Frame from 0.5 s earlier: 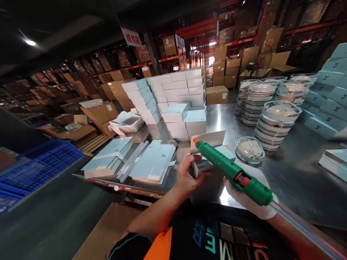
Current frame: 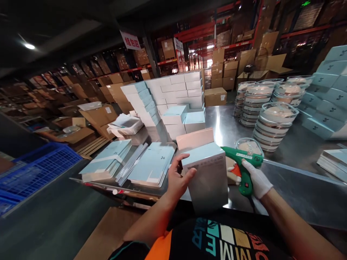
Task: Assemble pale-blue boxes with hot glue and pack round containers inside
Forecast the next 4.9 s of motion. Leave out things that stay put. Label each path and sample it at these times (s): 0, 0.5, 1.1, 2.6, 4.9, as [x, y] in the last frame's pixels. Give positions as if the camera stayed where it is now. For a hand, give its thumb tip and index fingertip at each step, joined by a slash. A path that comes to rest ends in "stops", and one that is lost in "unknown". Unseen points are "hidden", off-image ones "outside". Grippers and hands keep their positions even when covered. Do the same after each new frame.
green hot glue gun: [242, 162] [243, 188] [243, 188] [243, 188] [243, 162]
pale-blue cardboard box: [206, 173] [215, 179] [209, 178] hidden [205, 172]
left hand: [194, 167]/[188, 156] [204, 173]/[199, 160] [204, 176]/[204, 168] unknown
right hand: [239, 158]/[235, 165] [227, 153]/[222, 142] [228, 174]/[221, 171] [240, 169]/[235, 154] [232, 170]/[237, 171]

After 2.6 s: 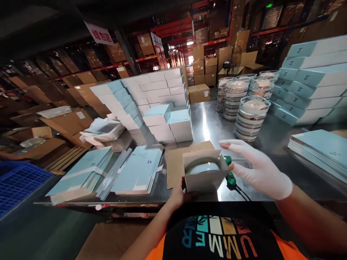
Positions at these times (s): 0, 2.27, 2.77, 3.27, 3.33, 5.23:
green hot glue gun: [230, 176] [228, 154] [224, 163] [225, 159] stops
pale-blue cardboard box: hidden [192, 171] [191, 173] [194, 173] [193, 175] [178, 110]
pale-blue cardboard box: [138, 168] [138, 168] [138, 168] [138, 168] [138, 168] [176, 166]
right hand: [224, 163]/[218, 149] [218, 163]/[223, 164] [223, 154]/[227, 161] [203, 174]/[203, 160] [205, 173]/[202, 163] [196, 151]/[193, 145]

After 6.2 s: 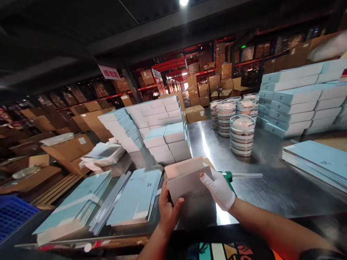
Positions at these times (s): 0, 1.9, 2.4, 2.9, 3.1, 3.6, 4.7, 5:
green hot glue gun: [227, 178] [227, 157] [201, 181] [215, 171] [215, 183] stops
pale-blue cardboard box: [190, 191] [186, 192] [191, 185] [189, 192] [193, 194] [195, 191] [191, 182] [190, 180]
round clear container: [242, 123] [242, 123] [242, 123] [242, 123] [242, 123] [242, 123] [242, 117] [222, 162]
left hand: [181, 199]/[173, 185] [175, 185]/[170, 176] [193, 185]/[184, 175] [179, 182]/[175, 173] [180, 180]/[178, 173] [184, 184]/[181, 178] unknown
right hand: [199, 173]/[192, 172] [223, 174]/[222, 166] [202, 189]/[206, 190] [215, 167]/[217, 177] [213, 165]/[212, 167] [206, 181]/[201, 175] [247, 117]/[243, 120] [222, 147]/[219, 149]

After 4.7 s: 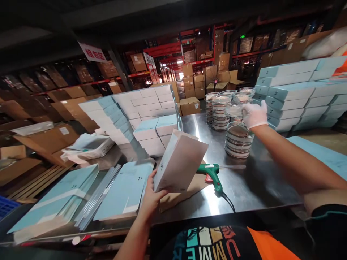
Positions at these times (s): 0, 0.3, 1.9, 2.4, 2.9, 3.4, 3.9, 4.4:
green hot glue gun: [210, 173] [210, 173] [209, 171] [204, 179] [211, 165] [198, 176] stops
pale-blue cardboard box: [184, 177] [184, 175] [181, 183] [184, 182] [184, 182] [184, 186] [186, 188] [186, 189]
round clear container: [239, 111] [213, 160] hidden hidden hidden hidden hidden hidden
right hand: [244, 112]/[240, 114] [218, 143]/[215, 145] [215, 181]/[214, 177] [206, 181]/[211, 183] [208, 167]/[212, 172] [206, 165]/[206, 165] [196, 184]/[194, 178] [194, 187]/[192, 168]

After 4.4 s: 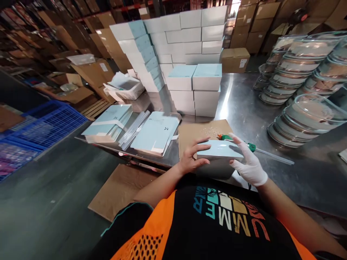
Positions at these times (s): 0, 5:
pale-blue cardboard box: [218, 157] [188, 63]
pale-blue cardboard box: [156, 131] [241, 169]
left hand: [209, 166]/[207, 140] [221, 163]/[196, 128]
right hand: [227, 159]/[230, 139] [282, 182]/[248, 143]

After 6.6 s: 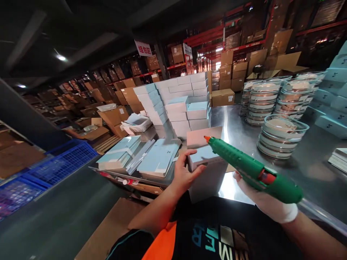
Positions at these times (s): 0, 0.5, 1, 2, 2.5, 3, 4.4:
green hot glue gun: hidden [252, 147] [255, 155] stops
pale-blue cardboard box: [207, 166] [208, 166] [215, 170] [215, 174] [218, 174] [201, 145] [210, 160]
round clear container: [284, 127] [284, 127] [284, 127] [284, 127] [284, 127] [286, 130] [268, 148]
left hand: [205, 164]/[195, 152] [203, 163]/[193, 152] [202, 162]/[198, 151] [209, 177]/[214, 167] [208, 183]/[214, 161] [193, 166]/[181, 150] [200, 179]/[190, 162]

